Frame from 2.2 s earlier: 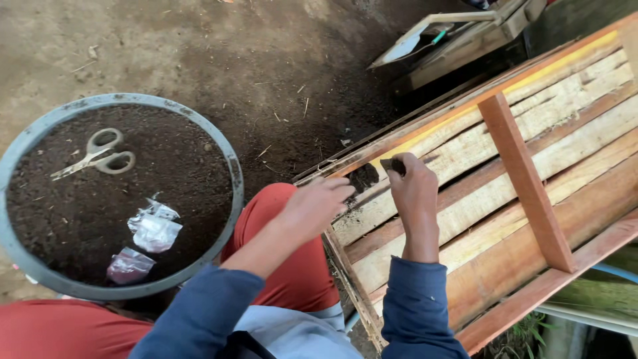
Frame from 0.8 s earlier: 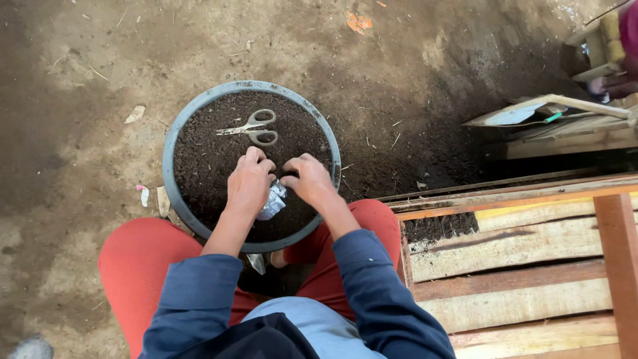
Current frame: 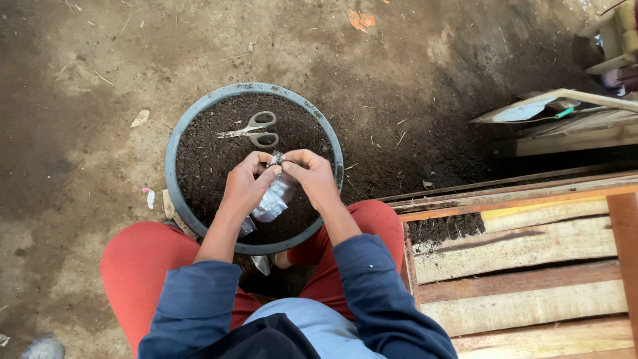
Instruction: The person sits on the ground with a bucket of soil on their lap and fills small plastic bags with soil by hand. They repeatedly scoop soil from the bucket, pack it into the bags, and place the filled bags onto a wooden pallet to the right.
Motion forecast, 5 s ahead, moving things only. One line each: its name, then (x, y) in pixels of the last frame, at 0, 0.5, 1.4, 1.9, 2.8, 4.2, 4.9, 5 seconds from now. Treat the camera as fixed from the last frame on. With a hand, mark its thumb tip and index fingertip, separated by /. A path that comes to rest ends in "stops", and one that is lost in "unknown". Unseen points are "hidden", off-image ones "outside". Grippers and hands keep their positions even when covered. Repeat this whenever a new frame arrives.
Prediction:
small plastic soil bag: (278, 168) (277, 172) (285, 180) (286, 176) (284, 177) (488, 222) stops
left hand: (277, 167)/(274, 162) (269, 161)/(274, 155) (286, 180)/(291, 174) (288, 185)/(288, 187) (286, 190)/(291, 179) (314, 182)/(318, 177) (270, 170)/(267, 167) (266, 167)/(266, 174)
right hand: (282, 165)/(284, 157) (275, 175)/(282, 171) (305, 126)/(297, 128) (294, 139)/(285, 144) (285, 189)/(281, 167) (417, 187)/(419, 181) (274, 176)/(276, 159) (276, 169)/(277, 162)

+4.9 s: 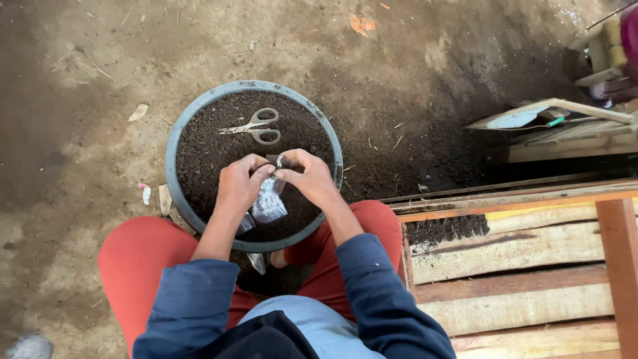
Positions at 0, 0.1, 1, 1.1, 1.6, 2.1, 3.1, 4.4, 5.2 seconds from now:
small plastic soil bag: (275, 170) (274, 169) (276, 172) (269, 171) (276, 174) (283, 173) (283, 169) (486, 218) (493, 223)
left hand: (272, 167)/(269, 164) (268, 164)/(268, 170) (275, 163)/(272, 164) (268, 165)/(267, 170) (265, 167)/(275, 165) (283, 178)/(290, 179) (281, 185)/(287, 173) (461, 255)/(468, 239) (259, 181)/(258, 180)
right hand: (276, 173)/(278, 157) (278, 166)/(279, 160) (275, 167)/(284, 174) (269, 180)/(274, 180) (278, 162)/(281, 148) (301, 122)/(291, 125) (287, 177)/(282, 156) (496, 202)/(492, 216) (296, 170)/(294, 165)

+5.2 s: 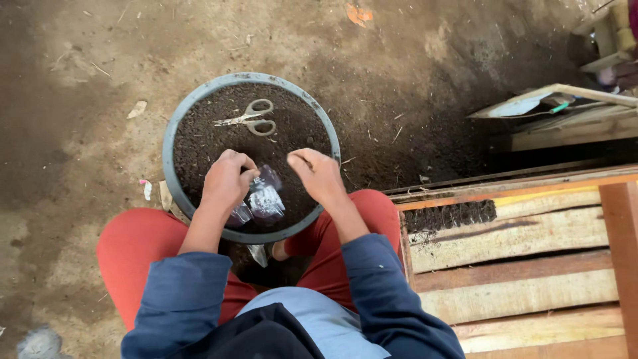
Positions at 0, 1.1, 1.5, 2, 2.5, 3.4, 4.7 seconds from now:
scissors: (247, 119) (247, 119) (270, 123) (285, 130) (305, 133) (305, 133) (310, 138)
small plastic soil bag: (265, 177) (265, 164) (264, 171) (274, 165) (276, 162) (363, 163) (498, 210)
left hand: (255, 173)/(254, 171) (262, 159)/(260, 163) (254, 158)/(264, 161) (277, 167)/(280, 161) (273, 173)/(278, 176) (304, 181)/(308, 173) (261, 179)/(261, 178)
right hand: (290, 160)/(289, 155) (261, 169)/(273, 168) (268, 170)/(278, 132) (293, 112)/(282, 119) (286, 164)/(272, 148) (357, 174)/(360, 151) (327, 142)/(327, 137)

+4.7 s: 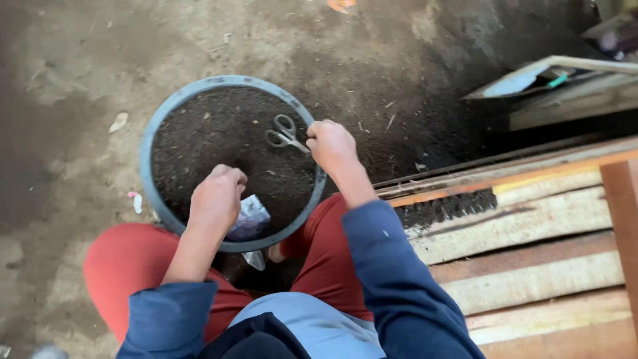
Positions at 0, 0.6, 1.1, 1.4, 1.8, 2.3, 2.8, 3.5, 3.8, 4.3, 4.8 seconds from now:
scissors: (290, 139) (249, 106) (205, 135) stops
small plastic soil bag: hidden (253, 209) (255, 210) (247, 186) (253, 176) (245, 173) (234, 173) (269, 165) (265, 162) (262, 157) (431, 164)
left hand: (243, 187)/(243, 185) (248, 196)/(242, 196) (254, 206)/(247, 205) (242, 177)/(245, 177) (250, 181)/(247, 175) (234, 157)/(236, 152) (224, 165)/(234, 169) (266, 165)/(270, 175) (265, 172)/(271, 180) (255, 162)/(258, 138) (362, 179)/(366, 176)
right hand: (309, 142)/(308, 136) (259, 110)/(258, 109) (219, 132)/(213, 129) (253, 168)/(255, 152) (253, 173)/(253, 159) (251, 170)/(258, 166) (234, 165)/(250, 117) (276, 108)/(267, 114) (264, 130)/(254, 136) (271, 171)/(266, 142) (420, 173)/(427, 152)

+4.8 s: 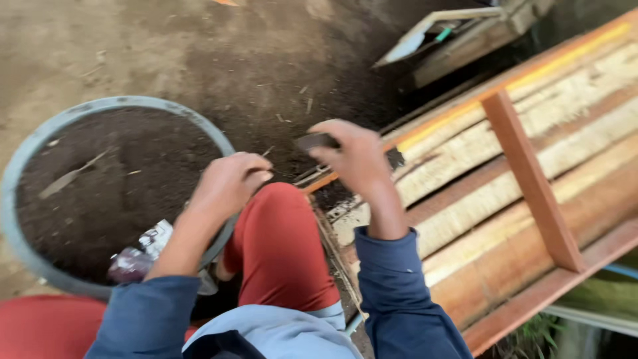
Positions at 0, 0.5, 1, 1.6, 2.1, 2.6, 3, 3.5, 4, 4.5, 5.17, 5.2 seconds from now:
small plastic soil bag: (315, 143) (401, 156) stops
small plastic soil bag: hidden hidden hidden (153, 212) (154, 207) (135, 207) (115, 220) (156, 198) (144, 187) (136, 187) (276, 152) (308, 146)
left hand: (266, 174)/(270, 170) (372, 196)/(386, 177) (215, 177)/(219, 172) (156, 209)/(147, 200) (149, 199)/(149, 200) (120, 201)/(122, 196) (104, 217)/(119, 216) (148, 198)/(162, 191) (155, 197)/(149, 184) (135, 193)/(143, 172) (233, 181)/(234, 163) (250, 175)/(252, 160)
right hand: (312, 154)/(312, 132) (405, 146)/(407, 153) (300, 156)/(299, 149) (157, 192)/(163, 186) (151, 197)/(152, 184) (143, 210)/(149, 204) (124, 160)/(105, 136) (131, 129)/(166, 129) (113, 142)/(111, 151) (146, 201)/(125, 163) (283, 160)/(276, 137) (309, 154)/(305, 131)

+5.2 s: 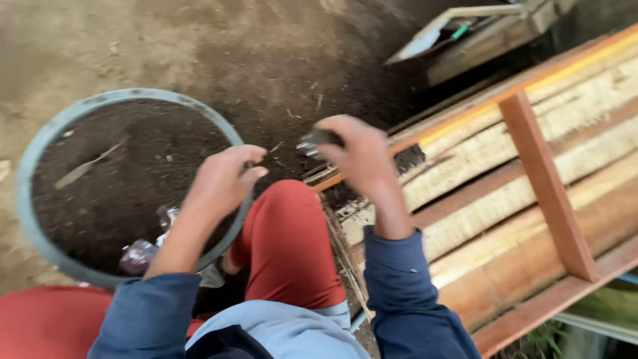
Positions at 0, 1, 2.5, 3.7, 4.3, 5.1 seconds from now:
small plastic soil bag: (319, 143) hidden (398, 156) stops
small plastic soil bag: hidden hidden (144, 201) (148, 204) (150, 193) (153, 188)
left hand: (261, 170)/(263, 155) (258, 166)/(260, 157) (136, 195)/(123, 172) (139, 203)/(151, 198) (157, 200)/(160, 202) (159, 203)/(163, 186)
right hand: (321, 151)/(317, 127) (399, 137)/(398, 125) (146, 196)/(153, 191) (164, 175)/(158, 161) (123, 154)/(120, 160) (150, 196)/(130, 174)

